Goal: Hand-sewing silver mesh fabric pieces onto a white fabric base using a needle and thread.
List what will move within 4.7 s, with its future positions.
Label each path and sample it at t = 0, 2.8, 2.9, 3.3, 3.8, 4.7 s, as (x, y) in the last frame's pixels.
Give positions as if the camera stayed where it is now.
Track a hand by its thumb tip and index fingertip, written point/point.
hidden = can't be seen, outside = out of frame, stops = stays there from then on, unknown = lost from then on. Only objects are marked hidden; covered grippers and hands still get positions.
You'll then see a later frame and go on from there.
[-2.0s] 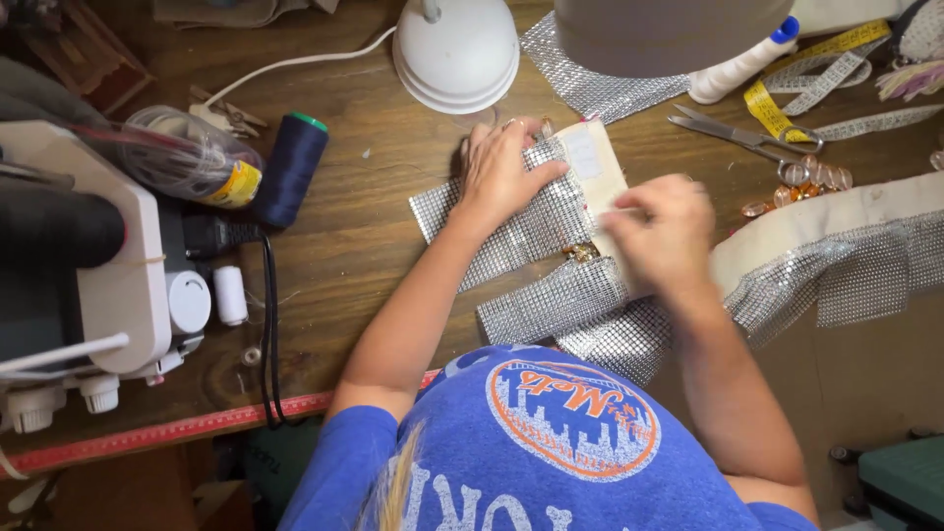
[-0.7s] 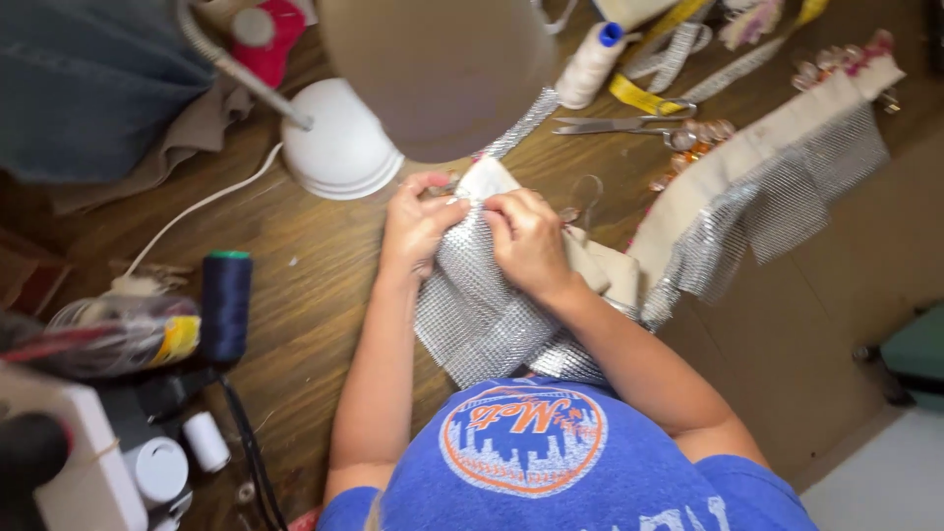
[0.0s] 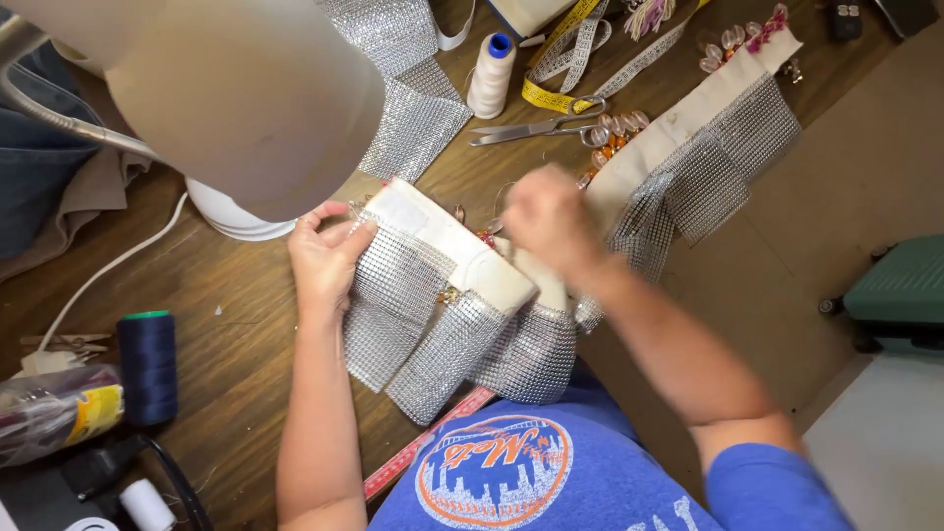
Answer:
wide silver mesh piece: (392, 299) (359, 282) (359, 282) (351, 285) (375, 269) (361, 270)
sewing needle with white thread: hidden hidden hidden hidden (404, 265) (457, 230)
left hand: (376, 224)/(343, 207) (449, 474)/(446, 475) (448, 482)/(451, 483) (429, 368)/(419, 372) (390, 311)/(416, 298) (400, 288)/(409, 293)

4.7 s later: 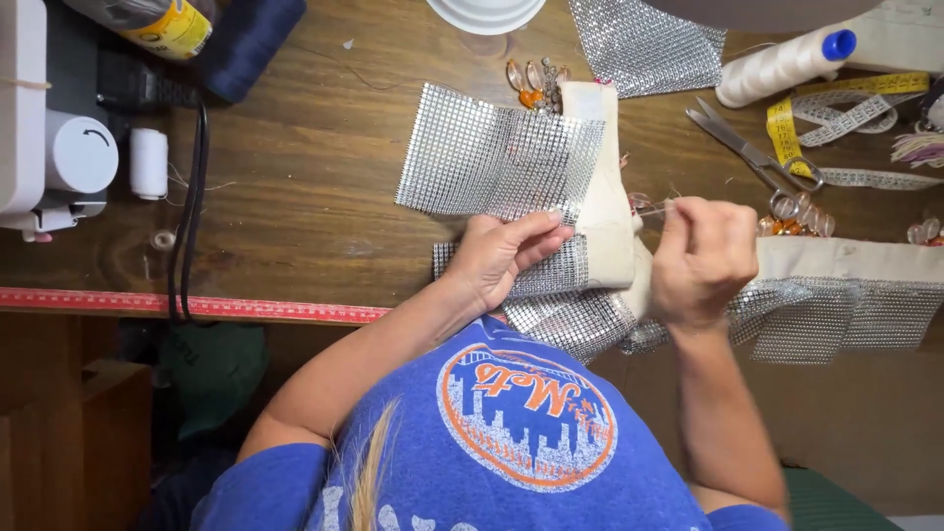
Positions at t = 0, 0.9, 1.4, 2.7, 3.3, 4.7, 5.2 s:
wide silver mesh piece: (501, 155) (497, 157) (501, 162) (497, 167) (498, 169) (494, 175) (506, 188)
sewing needle with white thread: (653, 211) hidden hidden (580, 238) (576, 226) hidden hidden
left hand: (564, 215)/(558, 223) (561, 210)/(550, 224) (567, 210)/(553, 226) (563, 207)/(557, 223) (570, 222)/(561, 225) (532, 249)/(525, 241) (582, 162)/(568, 65)

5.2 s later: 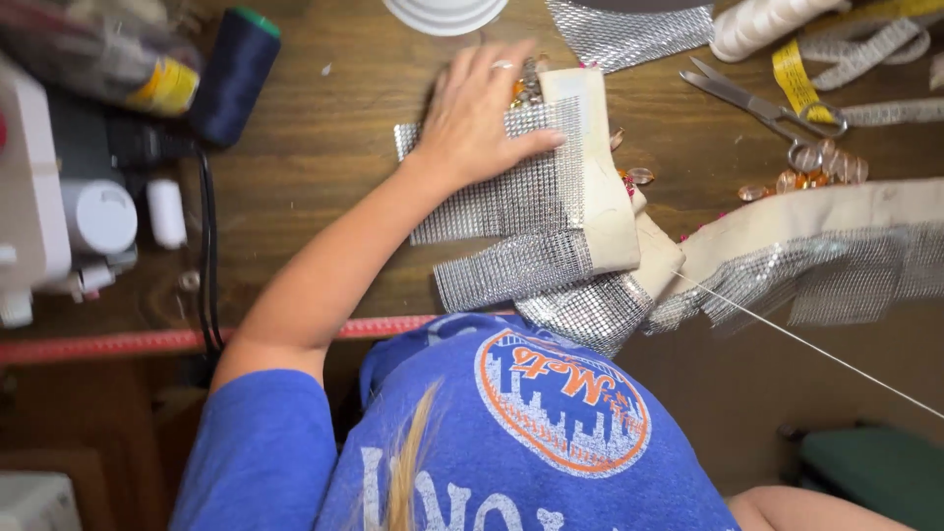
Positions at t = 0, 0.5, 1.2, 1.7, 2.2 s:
wide silver mesh piece: (499, 184) (485, 190) (463, 221) (459, 226) (457, 226)
white fabric band with mesh panels and beads: (625, 254) (625, 254) (614, 230) stops
sewing needle with white thread: hidden (713, 344) (564, 231) (560, 229) (557, 224)
left hand: (569, 148)/(540, 48) (549, 188)/(523, 107) (544, 173)/(528, 139) (549, 220)/(523, 172) (547, 220)/(518, 182)

